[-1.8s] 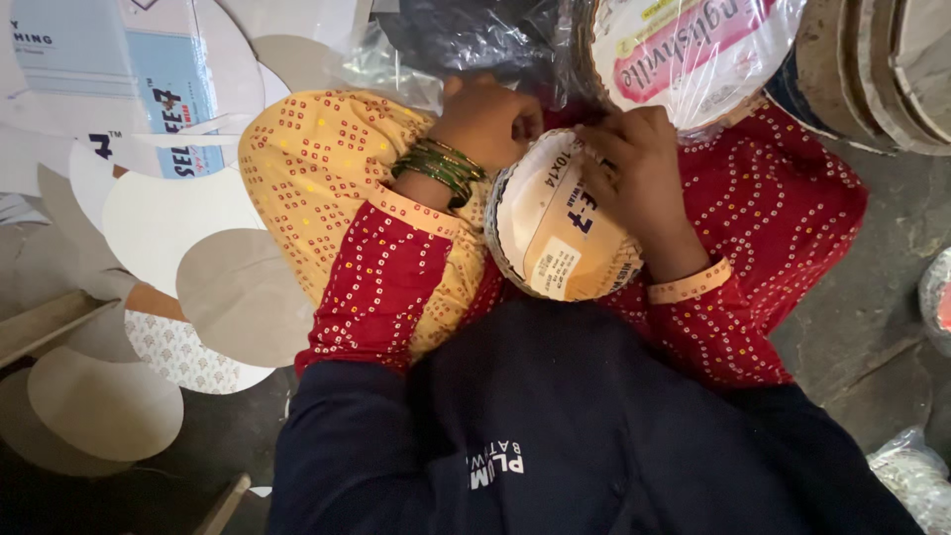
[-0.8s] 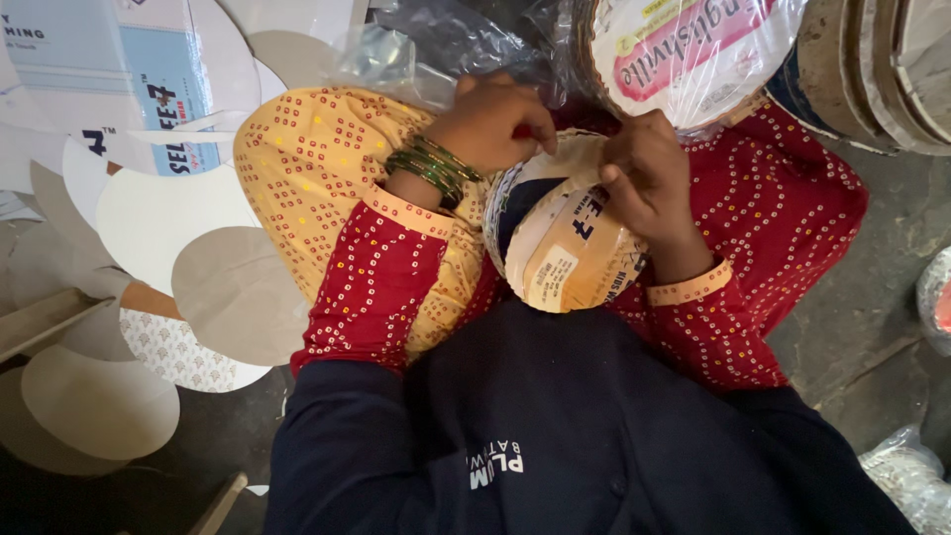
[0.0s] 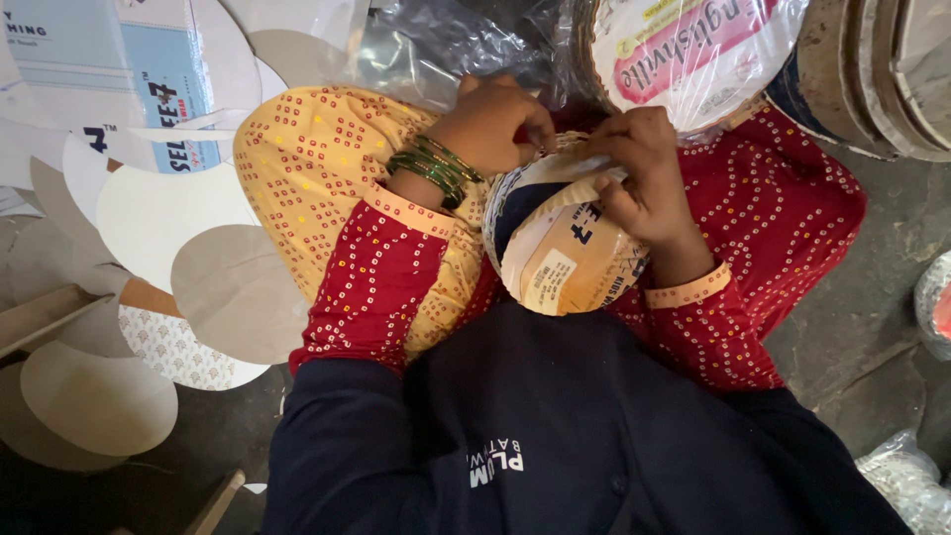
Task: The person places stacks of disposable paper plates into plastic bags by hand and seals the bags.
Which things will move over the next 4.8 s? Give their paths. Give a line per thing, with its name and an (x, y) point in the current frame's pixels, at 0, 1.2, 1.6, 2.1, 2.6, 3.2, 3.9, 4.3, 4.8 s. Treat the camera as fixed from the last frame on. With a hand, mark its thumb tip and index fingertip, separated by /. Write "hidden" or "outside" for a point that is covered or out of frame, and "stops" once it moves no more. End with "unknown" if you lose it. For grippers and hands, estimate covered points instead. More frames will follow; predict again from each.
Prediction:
clear empty plastic bag: (441, 52) (434, 56) (436, 57) (433, 59) (439, 58) (435, 61) (422, 66) stops
left hand: (532, 160)/(545, 151) (532, 167)/(544, 163) (537, 169)/(548, 166) (534, 183)/(547, 172) (538, 181)/(547, 174) (541, 169)/(548, 163) (549, 190)/(552, 171) (532, 168)/(541, 161) (545, 191)/(562, 162)
right hand: (594, 181)/(583, 150) (594, 203)/(575, 182) (591, 202)/(574, 185) (598, 204)/(578, 189) (606, 210)/(593, 204) (610, 218)/(594, 203) (597, 217)/(569, 192) (602, 218)/(580, 202) (603, 214)/(581, 201)

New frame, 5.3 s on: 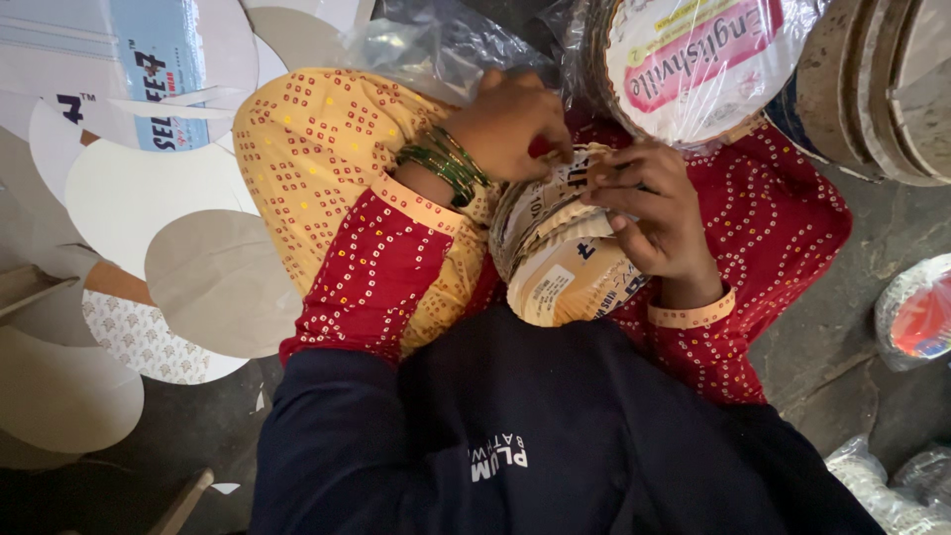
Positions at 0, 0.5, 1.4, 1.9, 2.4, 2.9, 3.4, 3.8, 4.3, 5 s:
left hand: (546, 177)/(558, 167) (545, 185)/(563, 172) (560, 167)/(565, 163) (563, 177)/(567, 165) (566, 189)/(581, 180) (571, 198)/(588, 187) (573, 213)/(587, 184) (572, 211)/(588, 176) (577, 159)/(583, 157) (582, 184)/(588, 169)
right hand: (610, 215)/(591, 200) (613, 216)/(592, 198) (618, 234)/(596, 218) (620, 236)/(601, 203) (622, 242)/(600, 219) (622, 246)/(601, 221) (626, 247)/(606, 223) (629, 251)/(607, 225) (631, 252)/(609, 225) (619, 241)/(602, 214)

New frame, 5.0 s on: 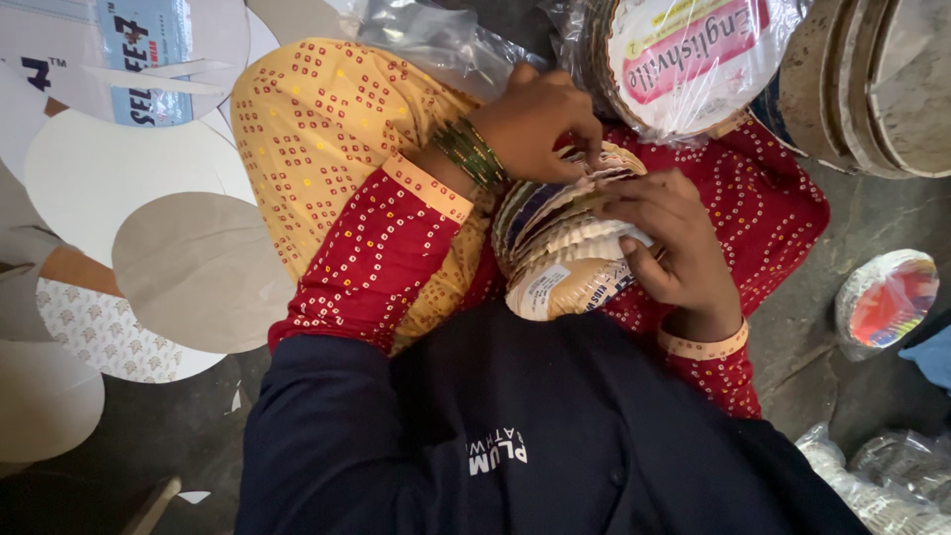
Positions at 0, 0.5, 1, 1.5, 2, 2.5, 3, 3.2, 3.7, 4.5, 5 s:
left hand: (579, 181)/(584, 167) (576, 184)/(577, 170) (581, 188)/(582, 174) (569, 158)/(572, 149) (565, 163)/(570, 159) (575, 198)/(576, 159) (565, 202)/(581, 167) (564, 194)/(581, 173) (576, 162)/(572, 154) (565, 194)/(579, 184) (558, 172)/(569, 163)

